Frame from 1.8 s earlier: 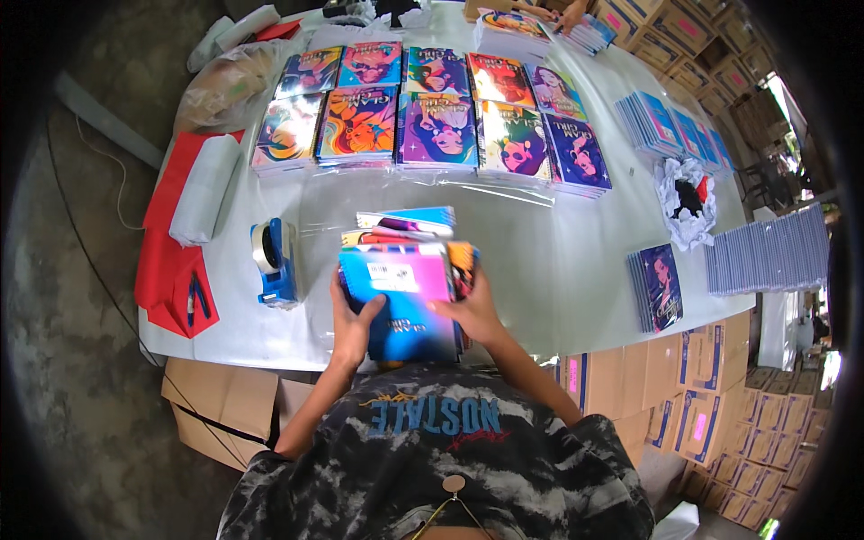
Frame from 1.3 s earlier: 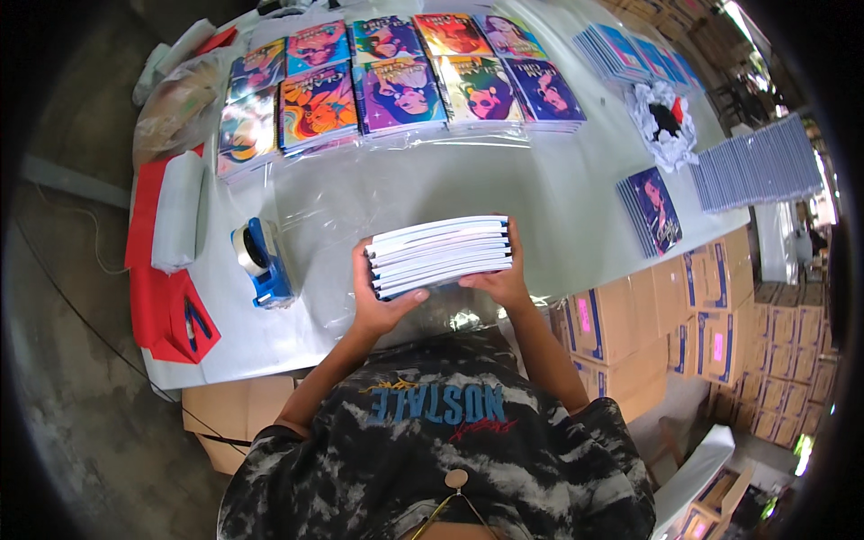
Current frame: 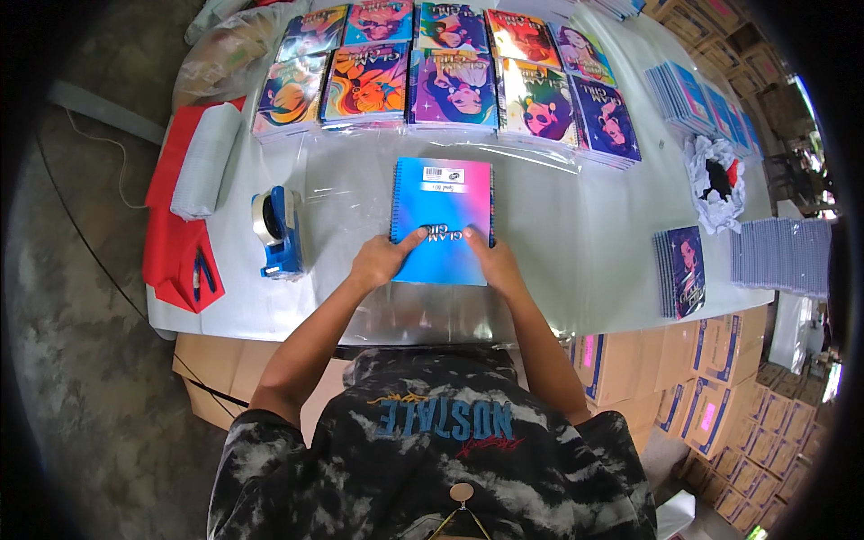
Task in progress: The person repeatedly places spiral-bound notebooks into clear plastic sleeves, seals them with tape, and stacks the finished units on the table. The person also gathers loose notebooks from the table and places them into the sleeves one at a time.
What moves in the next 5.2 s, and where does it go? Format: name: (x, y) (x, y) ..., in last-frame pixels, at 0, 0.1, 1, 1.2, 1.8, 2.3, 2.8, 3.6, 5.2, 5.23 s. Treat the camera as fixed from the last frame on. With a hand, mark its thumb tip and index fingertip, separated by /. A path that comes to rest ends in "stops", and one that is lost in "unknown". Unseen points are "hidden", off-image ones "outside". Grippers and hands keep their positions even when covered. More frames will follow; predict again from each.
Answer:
stack of spiral notebooks: (443, 221) (441, 222) (446, 229) (446, 229) (446, 229) (446, 229) (446, 229) (446, 229) (458, 238) (457, 239)
clear plastic sheet: (443, 236) (443, 236) (442, 243) (440, 242) (454, 247) (465, 246) (455, 246) (455, 251) (457, 241) (457, 243)
left hand: (421, 233)/(401, 254) (420, 236)/(390, 254) (351, 212)/(341, 201) (345, 214)/(336, 216) (343, 204)/(333, 202) (395, 245)/(389, 251) (464, 265)/(457, 253) (456, 344)/(459, 315) (418, 215)/(399, 188) (414, 217)/(394, 185)
right hand: (467, 233)/(470, 245) (467, 235)/(477, 249) (550, 259)/(555, 254) (555, 254)/(568, 247) (566, 248)/(564, 252) (536, 231)/(540, 243) (467, 253)/(460, 262) (442, 268)/(449, 267) (498, 219)/(506, 192) (497, 223)/(510, 191)

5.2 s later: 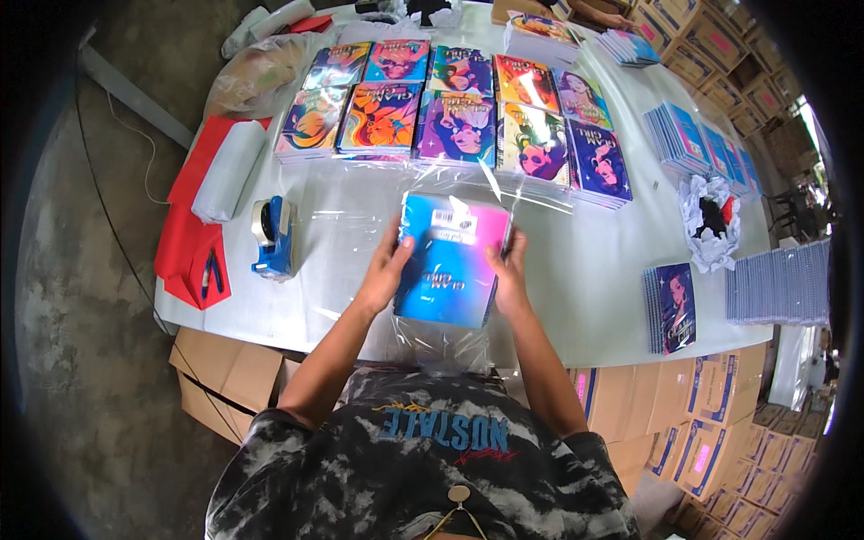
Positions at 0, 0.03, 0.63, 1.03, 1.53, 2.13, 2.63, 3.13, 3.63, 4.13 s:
stack of spiral notebooks: (451, 261) (450, 261) (448, 235) (440, 233) (442, 228) (455, 232) (429, 234) (431, 235) (435, 231) (415, 229)
clear plastic sheet: (451, 265) (450, 265) (447, 249) (441, 248) (442, 239) (447, 245) (427, 247) (434, 248) (437, 243) (402, 234)
left hand: (416, 236)/(403, 212) (412, 236)/(399, 208) (383, 193)/(401, 186) (395, 240)/(376, 203) (469, 271)/(446, 213) (441, 223)/(455, 202) (249, 241)/(244, 242) (255, 283)/(259, 288) (431, 257)/(423, 286) (425, 280)/(444, 267)
right hand: (488, 245)/(500, 222) (486, 248)/(503, 221) (502, 210)/(499, 196) (473, 218)/(497, 196) (457, 243)/(486, 208) (460, 240)/(456, 220) (448, 249)/(446, 249) (456, 247)/(453, 252) (453, 258)/(443, 233) (454, 242)/(483, 176)

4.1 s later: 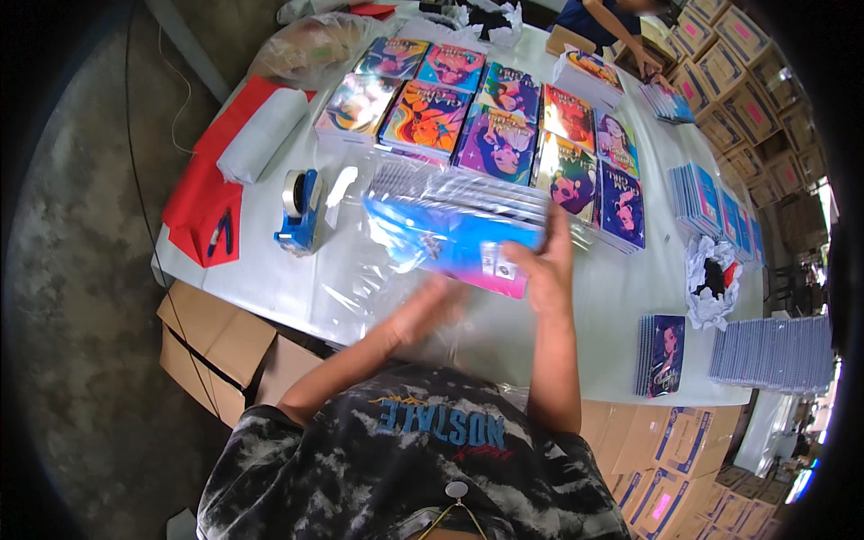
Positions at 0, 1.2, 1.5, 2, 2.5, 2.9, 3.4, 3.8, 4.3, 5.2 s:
stack of spiral notebooks: (459, 232) (467, 229) (466, 223) (461, 225) (460, 224) (458, 229) (456, 230) (454, 230) (471, 248) (678, 359)
clear plastic sheet: (439, 235) (468, 226) (467, 221) (471, 212) (459, 227) (458, 231) (456, 232) (454, 233) (471, 248) (678, 359)
left hand: (446, 284)/(462, 275) (446, 252)/(450, 222) (448, 240)/(456, 196) (469, 180)/(474, 163) (447, 268)/(458, 268) (284, 217)/(283, 230) (262, 246)/(267, 252) (452, 265)/(446, 289) (407, 276)/(410, 228) (629, 245)/(641, 226)
right hand: (490, 253)/(523, 197) (488, 223)/(519, 194) (464, 260)/(466, 233) (457, 255)/(456, 230) (472, 245)/(470, 238) (477, 248)/(473, 251) (472, 249)/(473, 255) (475, 258)/(477, 221) (489, 281)/(513, 232) (652, 390)/(669, 387)

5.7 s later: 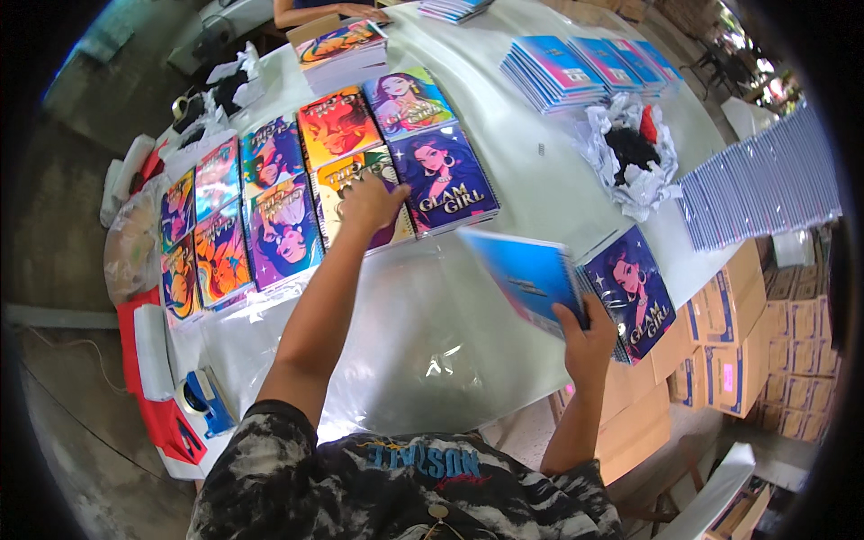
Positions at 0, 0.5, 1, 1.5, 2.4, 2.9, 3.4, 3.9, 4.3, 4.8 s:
navy Glam Girl notebook: (527, 277) (375, 354) (329, 323) (329, 323) hidden hidden hidden hidden hidden hidden
cream and green Glam Girl notebook: (360, 200) (168, 259) (312, 367) (312, 367) hidden hidden hidden hidden hidden hidden
purple Glam Girl notebook: (283, 232) (283, 232) (283, 232) (263, 220) hidden hidden hidden hidden hidden hidden
orange Glam Girl notebook: (223, 256) (223, 256) (223, 256) (227, 249) (296, 368) (298, 366) hidden hidden hidden hidden
yellow multicolor Glam Girl notebook: (180, 281) (180, 281) (180, 281) (180, 281) (184, 279) (276, 347) (356, 377) stops
rainbow Glam Girl notebook: (177, 209) (177, 209) (177, 209) (177, 209) (177, 209) (177, 209) (177, 209) (174, 210) (198, 187) (193, 193)
pink and blue Glam Girl notebook: (217, 178) (217, 178) (217, 178) (217, 178) (217, 178) (217, 178) (217, 178) (217, 178) (229, 159) (230, 163)
teal and violet Glam Girl notebook: (271, 153) (271, 153) (271, 153) (271, 153) (271, 153) (271, 153) (271, 153) (270, 156) (328, 128) (307, 137)
red-orange Glam Girl notebook: (337, 126) (337, 126) (337, 126) (337, 126) (337, 126) (337, 126) (337, 126) (337, 126) (337, 126) (331, 100)
left hand: (408, 189)/(371, 173) (219, 282)/(212, 265) (250, 293)/(231, 264) (266, 245)/(228, 237) (215, 301)/(207, 274) (273, 369)/(258, 338) (215, 221)/(198, 209) (204, 189)/(189, 175) (253, 164)/(230, 171) (246, 172)/(231, 174)
right hand: (560, 310)/(568, 302) (422, 363)/(421, 338) (325, 235)/(347, 209) (282, 221)/(290, 196) (351, 351)/(374, 332) (349, 339)/(373, 329) (301, 187)/(318, 168) (280, 178)/(310, 127) (341, 128)/(369, 115) (331, 133)/(343, 123)

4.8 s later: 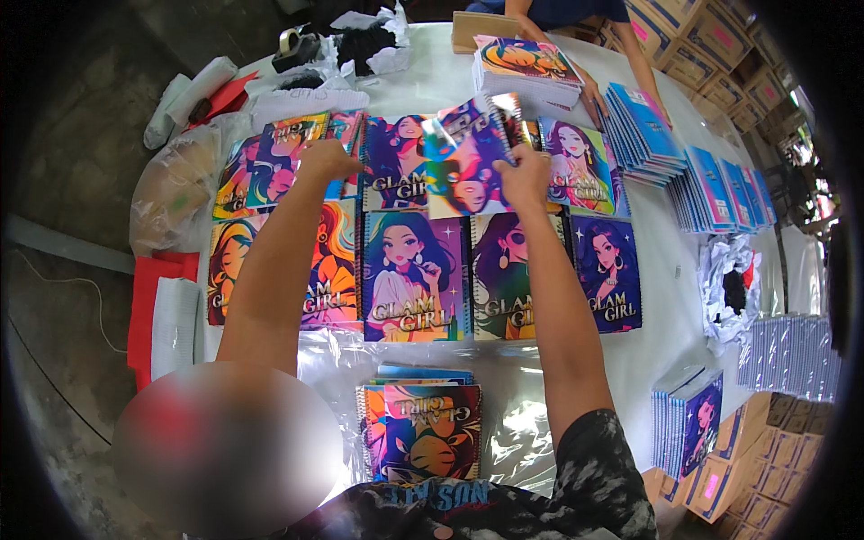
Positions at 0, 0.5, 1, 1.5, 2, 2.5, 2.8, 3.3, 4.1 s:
rainbow Glam Girl notebook: (277, 162) (396, 386) (353, 507) hidden hidden hidden hidden hidden hidden
pink and blue Glam Girl notebook: (337, 142) (397, 426) (369, 462) (373, 407) (373, 407) hidden hidden hidden hidden
teal and violet Glam Girl notebook: (467, 159) (658, 434) (488, 474) (439, 468) (444, 446) (470, 464) (473, 430) (428, 438) hidden
red-orange Glam Girl notebook: (510, 128) (697, 462) (505, 452) (473, 407) (473, 407) hidden hidden hidden hidden
lilac Glam Girl notebook with blue-pink back: (578, 166) (578, 166) (578, 166) (578, 166) (578, 166) (385, 468) (402, 446) (385, 473) outside
left hand: (356, 161)/(330, 155) (342, 417)/(350, 406) (339, 479)/(317, 473) (423, 468)/(418, 440) (438, 469)/(433, 438) (360, 454)/(338, 435) (399, 440)/(355, 413) (379, 465)/(358, 428) outside/(367, 479)
right hand: (494, 166)/(510, 160) (657, 428)/(644, 403) (522, 465)/(521, 463) (492, 408)/(514, 390) (565, 186)/(566, 184) (489, 450)/(507, 406) (460, 425)/(455, 414) (427, 475)/(458, 451) outside/(493, 480)

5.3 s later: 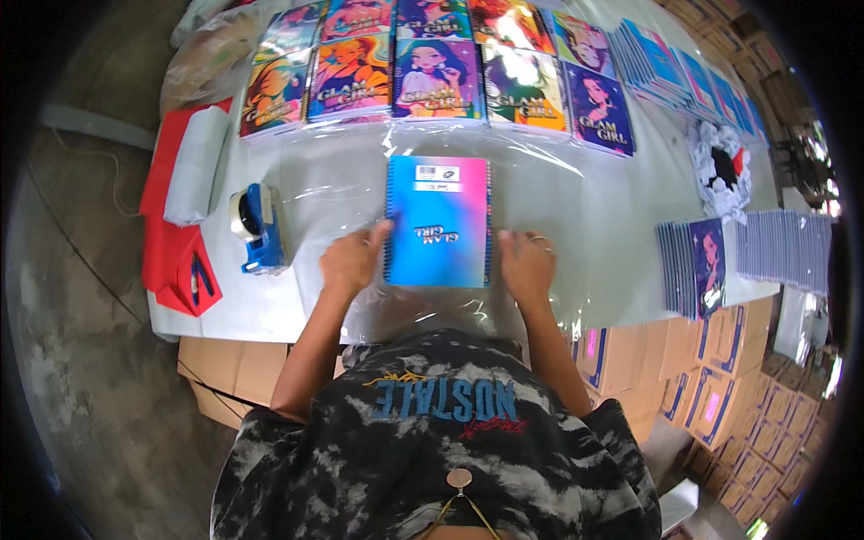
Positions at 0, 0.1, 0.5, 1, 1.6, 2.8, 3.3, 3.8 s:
left hand: (387, 230)/(363, 239) (350, 223)/(335, 220) (359, 223)/(327, 211) (360, 233)/(355, 244) (449, 234)/(441, 240) (406, 119)/(399, 107) (442, 241)/(422, 197) (476, 319)/(486, 305)
right hand: (501, 238)/(520, 237) (537, 241)/(551, 235) (551, 234)/(561, 229) (559, 230)/(558, 237) (485, 233)/(483, 248) (441, 241)/(445, 237) (439, 247)/(442, 249) (440, 246)/(433, 222)

